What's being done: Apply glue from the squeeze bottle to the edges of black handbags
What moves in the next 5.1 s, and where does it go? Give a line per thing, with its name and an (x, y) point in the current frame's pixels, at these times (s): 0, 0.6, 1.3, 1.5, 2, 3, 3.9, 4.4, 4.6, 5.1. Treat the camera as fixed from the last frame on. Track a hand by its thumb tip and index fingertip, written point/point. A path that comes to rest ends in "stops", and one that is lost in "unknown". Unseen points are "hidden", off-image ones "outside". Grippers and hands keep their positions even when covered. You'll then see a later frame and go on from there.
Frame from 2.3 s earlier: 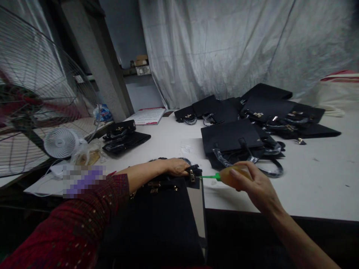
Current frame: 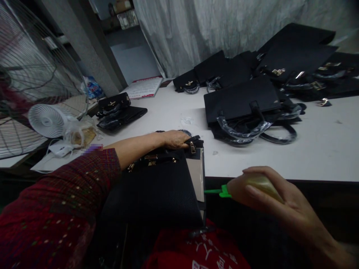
glue squeeze bottle with green nozzle: (252, 190) (274, 203) (265, 197) (266, 196) (263, 186) (256, 187) (252, 196) (255, 191) (257, 196) (253, 203)
black handbag with wrapped handles: (160, 183) (161, 184) (163, 178) (163, 170) (166, 160) (167, 172) (169, 173) stops
left hand: (189, 147)/(189, 148) (190, 148)/(189, 148) (183, 143)/(186, 139) (185, 132)/(188, 126) (193, 124)/(194, 120) (196, 130)/(193, 133) (194, 133)/(191, 136) stops
right hand: (246, 187)/(243, 177) (260, 195)/(258, 182) (259, 190)/(258, 180) (261, 186)/(260, 178) (259, 179)/(262, 170) (249, 176)/(246, 171) (247, 189)/(243, 180) (250, 186)/(248, 178) (251, 192)/(249, 181) (248, 198)/(245, 185)

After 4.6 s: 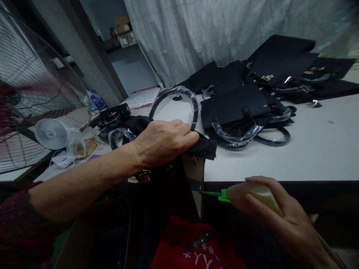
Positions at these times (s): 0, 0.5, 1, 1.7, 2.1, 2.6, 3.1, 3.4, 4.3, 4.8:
glue squeeze bottle with green nozzle: (252, 200) (249, 207) (250, 214) (250, 218) (268, 221) (304, 210) (265, 192) (248, 195) (245, 192) (244, 190)
black handbag with wrapped handles: (165, 179) (165, 181) (164, 181) (165, 181) (164, 172) (166, 139) (169, 158) (168, 162) stops
left hand: (187, 139)/(185, 142) (187, 141)/(186, 143) (187, 141)/(186, 143) (184, 143)/(185, 145) (175, 137)/(175, 138) (161, 114)/(159, 116) (162, 149)/(167, 151) (161, 151)/(167, 152) (160, 153)/(165, 154) (155, 163)/(161, 162)
right hand: (246, 195)/(245, 184) (243, 201)/(241, 189) (243, 208)/(241, 196) (244, 211)/(242, 197) (262, 212)/(256, 198) (314, 203)/(299, 189) (258, 183)/(259, 175) (246, 187)/(248, 179) (241, 184)/(245, 177) (242, 183)/(245, 177)

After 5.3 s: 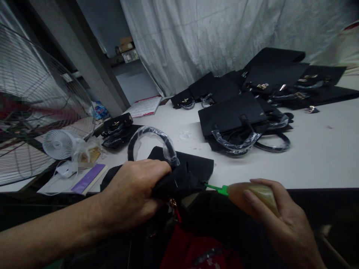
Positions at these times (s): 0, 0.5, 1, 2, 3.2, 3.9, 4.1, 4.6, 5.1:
glue squeeze bottle with green nozzle: (251, 198) (251, 195) (249, 194) (257, 199) (260, 196) (257, 199) (258, 202) (251, 198) (258, 217)
black handbag with wrapped handles: (171, 178) (175, 182) (175, 185) (175, 186) (178, 189) stops
left hand: (159, 187)/(161, 190) (162, 192)/(166, 196) (157, 199)/(163, 203) (156, 204)/(162, 207) (158, 207)/(165, 206) (159, 207)/(165, 205) (158, 208)/(165, 207) (158, 209)/(166, 206) (163, 206)/(167, 203)
right hand: (246, 189)/(248, 184) (248, 187)/(250, 183) (245, 187)/(248, 182) (252, 192)/(255, 187) (251, 186)/(252, 183) (251, 192)/(250, 186) (251, 192)/(248, 186) (249, 191)/(249, 184) (249, 199)/(247, 195)

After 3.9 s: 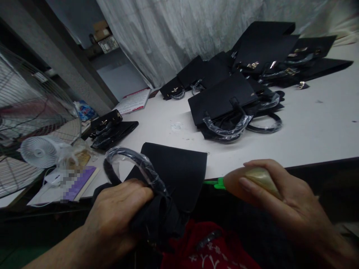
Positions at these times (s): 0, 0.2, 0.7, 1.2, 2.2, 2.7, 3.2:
glue squeeze bottle with green nozzle: (250, 185) (251, 187) (244, 184) (252, 203) hidden hidden (249, 206)
black handbag with wrapped handles: (167, 185) (168, 185) (167, 185) (167, 187) (167, 193) stops
left hand: (148, 208)/(154, 205) (147, 210)/(154, 207) (146, 210)/(155, 207) (151, 207)/(155, 204) (151, 214)/(154, 216) (152, 224)/(156, 218) (154, 223)/(158, 215)
right hand: (244, 179)/(243, 172) (243, 179)/(241, 172) (241, 178)/(242, 170) (241, 187)/(240, 182) unknown

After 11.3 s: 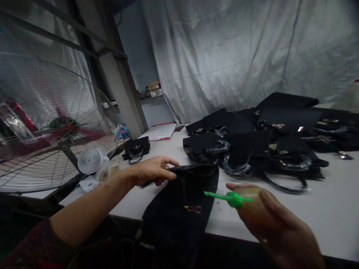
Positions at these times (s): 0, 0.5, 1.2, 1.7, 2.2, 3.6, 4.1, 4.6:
glue squeeze bottle with green nozzle: (257, 209) (242, 207) (220, 203) (211, 200) (232, 200) (245, 225) (284, 238) (331, 253)
black handbag with wrapped handles: (181, 203) (186, 208) (196, 199) (194, 202) (203, 204) (201, 194) (179, 164) (178, 172)
left hand: (176, 178)/(180, 166) (186, 179)/(191, 176) (193, 175)/(195, 169) unknown
right hand: (258, 194)/(243, 187) (242, 197)/(227, 188) (228, 190)/(209, 191) (216, 184)/(196, 186) (238, 184)/(223, 184) (244, 205)/(224, 195) unknown

